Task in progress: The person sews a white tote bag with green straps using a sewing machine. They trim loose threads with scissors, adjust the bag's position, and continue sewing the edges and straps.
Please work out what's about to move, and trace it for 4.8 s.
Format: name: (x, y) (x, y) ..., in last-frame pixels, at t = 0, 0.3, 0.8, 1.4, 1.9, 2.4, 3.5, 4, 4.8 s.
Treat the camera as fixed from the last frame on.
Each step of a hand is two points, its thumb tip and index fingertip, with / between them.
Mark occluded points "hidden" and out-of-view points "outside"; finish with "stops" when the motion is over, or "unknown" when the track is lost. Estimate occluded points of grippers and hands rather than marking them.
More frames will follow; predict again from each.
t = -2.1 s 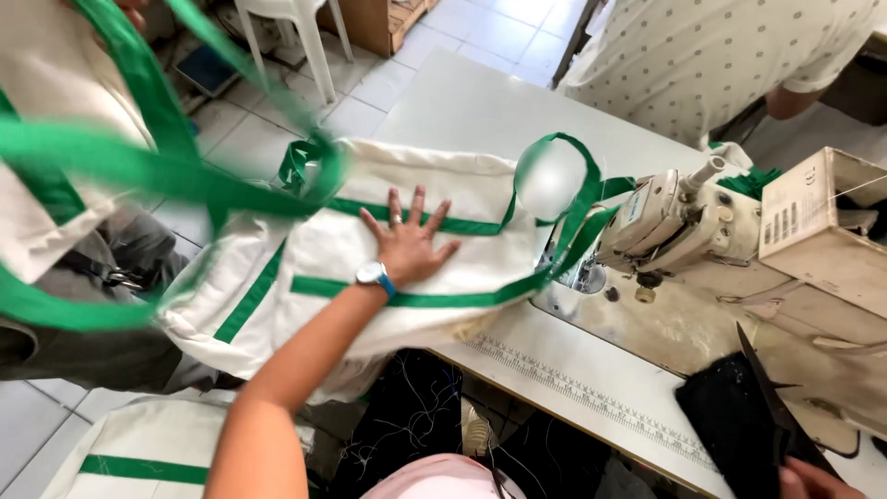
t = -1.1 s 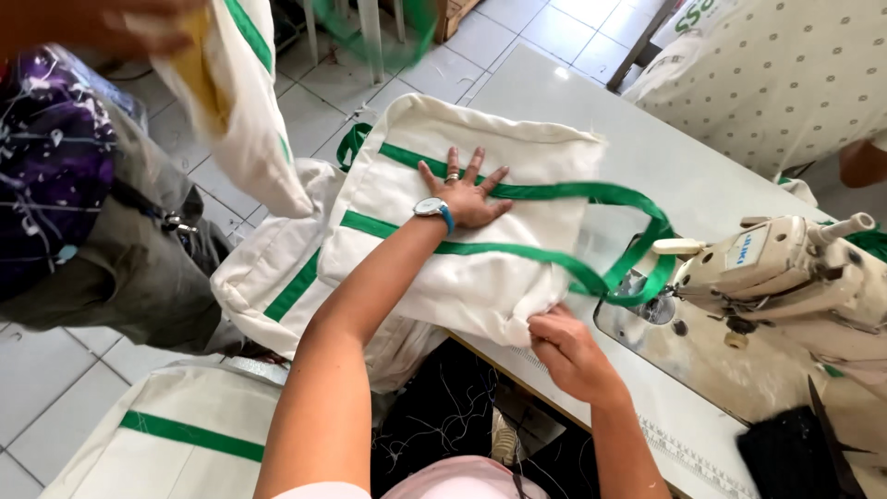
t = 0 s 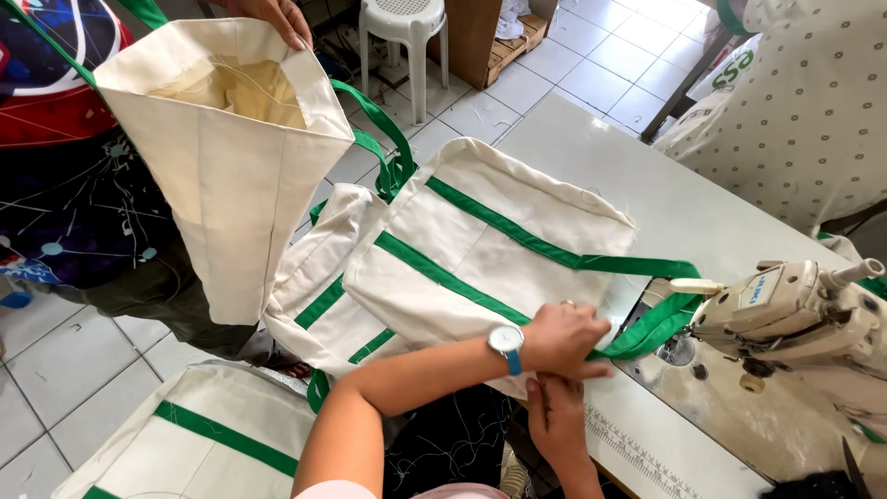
white tote bag with green straps: (485, 263) (486, 266) (492, 256) (483, 263) (483, 255) (500, 258) (460, 259) (490, 283) (492, 262)
left hand: (609, 369)/(593, 330) (604, 336)/(587, 326) (591, 322)/(569, 312) (509, 251)/(521, 254) (446, 270)/(415, 239) (556, 353)/(597, 373) (518, 312)/(518, 272) (577, 352)/(603, 322) (610, 344)/(627, 325)
right hand: (534, 386)/(533, 383) (533, 384)/(532, 382) (509, 374)/(523, 370) (535, 364)/(542, 362) (519, 372)/(528, 378) (550, 390)/(539, 402) (573, 429)/(573, 417) (616, 346)/(628, 327) (651, 467)/(647, 437)

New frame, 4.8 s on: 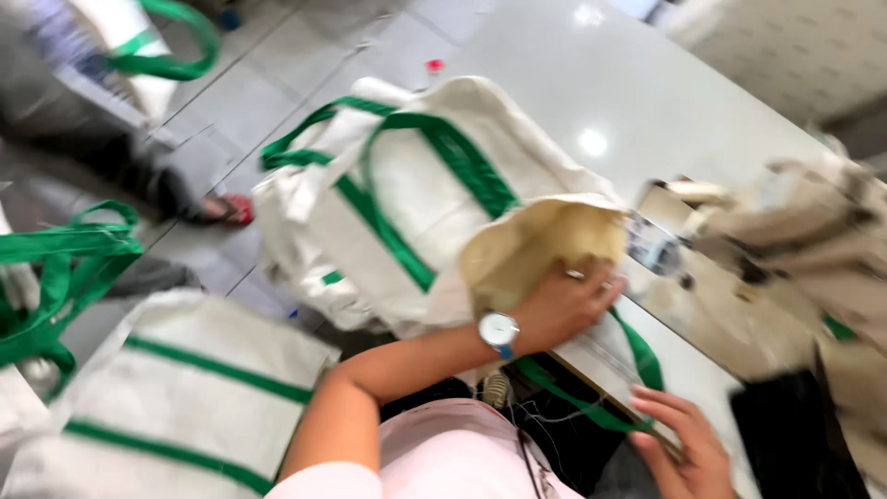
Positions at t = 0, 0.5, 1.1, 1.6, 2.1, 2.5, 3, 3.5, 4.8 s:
white tote bag with green straps: (464, 215) (522, 194) (440, 257) (462, 228) (473, 232) (489, 230) (502, 230) (500, 243) (521, 232)
left hand: (594, 299)/(614, 279) (631, 263)/(632, 283) (515, 271)/(511, 268) (565, 332)/(554, 310) (529, 274)/(525, 266) (577, 306)/(583, 303) (587, 280)/(614, 240) (584, 293)/(616, 251) (609, 268)/(641, 235)

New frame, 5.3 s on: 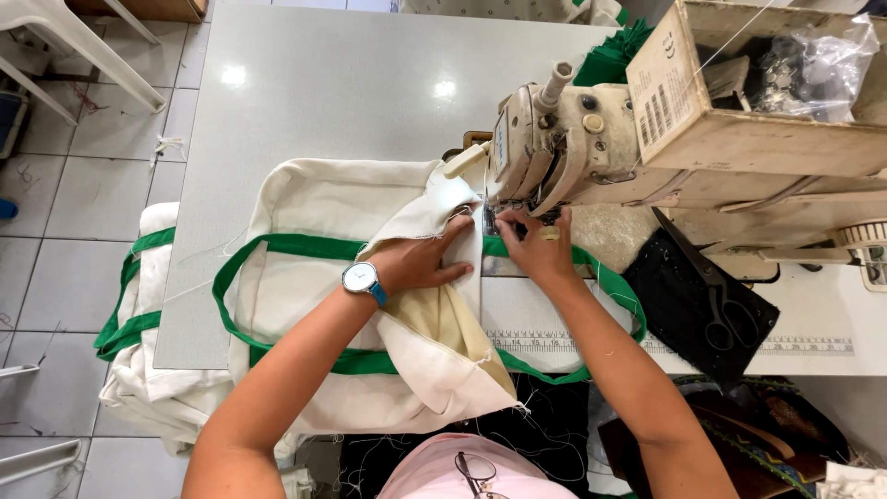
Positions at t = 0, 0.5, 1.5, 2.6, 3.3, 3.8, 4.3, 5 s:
white tote bag with green straps: (367, 288) (375, 283) (379, 284) (386, 287) (359, 274) (351, 276) (358, 269) (368, 254)
left hand: (466, 270)/(470, 220) (473, 264)/(475, 213) (479, 251)/(480, 196) (482, 253)/(481, 201) (512, 337)/(505, 316) (454, 425)/(438, 413) (492, 422)/(473, 393) (487, 305)/(494, 272)
right hand: (501, 227)/(505, 216) (558, 198)/(543, 203) (526, 217)/(551, 232) (760, 268)/(761, 261) (519, 330)/(509, 318) (507, 336)/(499, 313) (478, 346)/(476, 336) (477, 344)/(480, 335)

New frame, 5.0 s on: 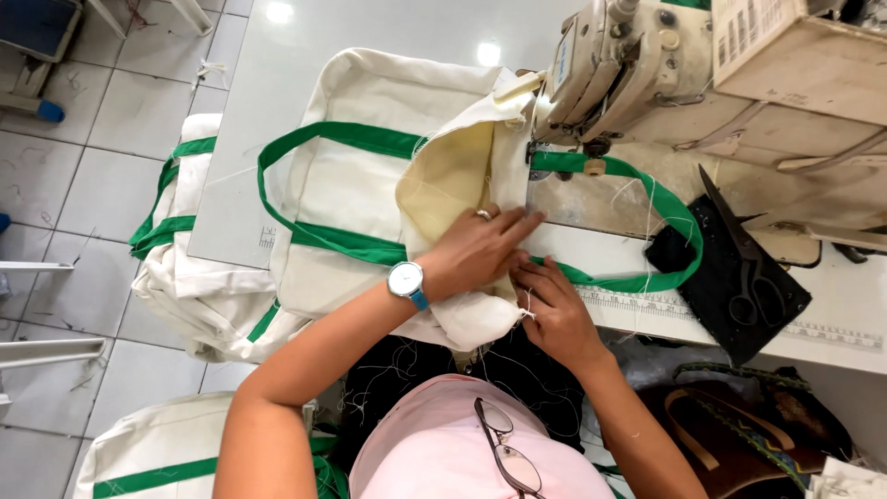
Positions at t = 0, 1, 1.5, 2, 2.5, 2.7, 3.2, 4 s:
white tote bag with green straps: (409, 191) (406, 206) (413, 198) (407, 187) (411, 137) (415, 120) (425, 99) (421, 106)
left hand: (523, 261)/(535, 229) (259, 330)/(245, 302) (493, 292)/(513, 265) (475, 267)/(500, 254) (481, 215)/(499, 206) (483, 199)/(500, 191) (492, 156)/(490, 144) (404, 125)/(431, 112)
right hand: (508, 297)/(511, 290) (513, 308)/(494, 294) (506, 305)/(503, 297) (515, 290)/(509, 277) (523, 246)/(513, 230) (529, 230)/(518, 215) (538, 218)/(526, 199) (525, 220)/(521, 202)

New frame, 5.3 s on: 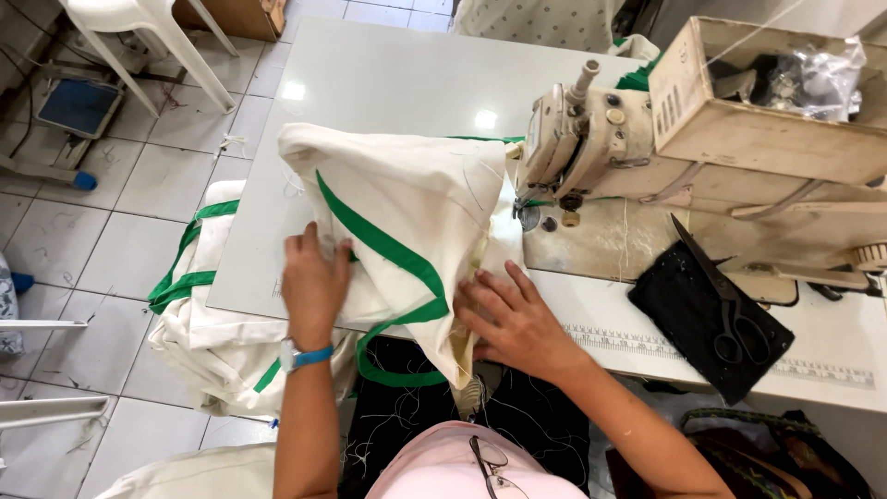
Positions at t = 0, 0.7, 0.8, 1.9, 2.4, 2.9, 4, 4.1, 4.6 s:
white tote bag with green straps: (402, 236) (430, 187) (430, 195) (386, 224) (384, 205) (375, 213) (398, 255) stops
left hand: (346, 240)/(311, 225) (382, 235)/(338, 202) (379, 236)/(343, 212) (461, 420)/(461, 321) (421, 321)/(422, 300) (413, 321)/(418, 308) (449, 467)/(425, 451) (436, 454)/(418, 429) (512, 331)/(528, 283)
right hand: (454, 349)/(453, 306) (548, 296)/(546, 276) (511, 303)/(513, 282) (465, 362)/(477, 355) (455, 330)/(443, 295) (445, 318)/(435, 314) (501, 374)/(493, 370) (499, 369)/(492, 367) (519, 369)/(512, 366)

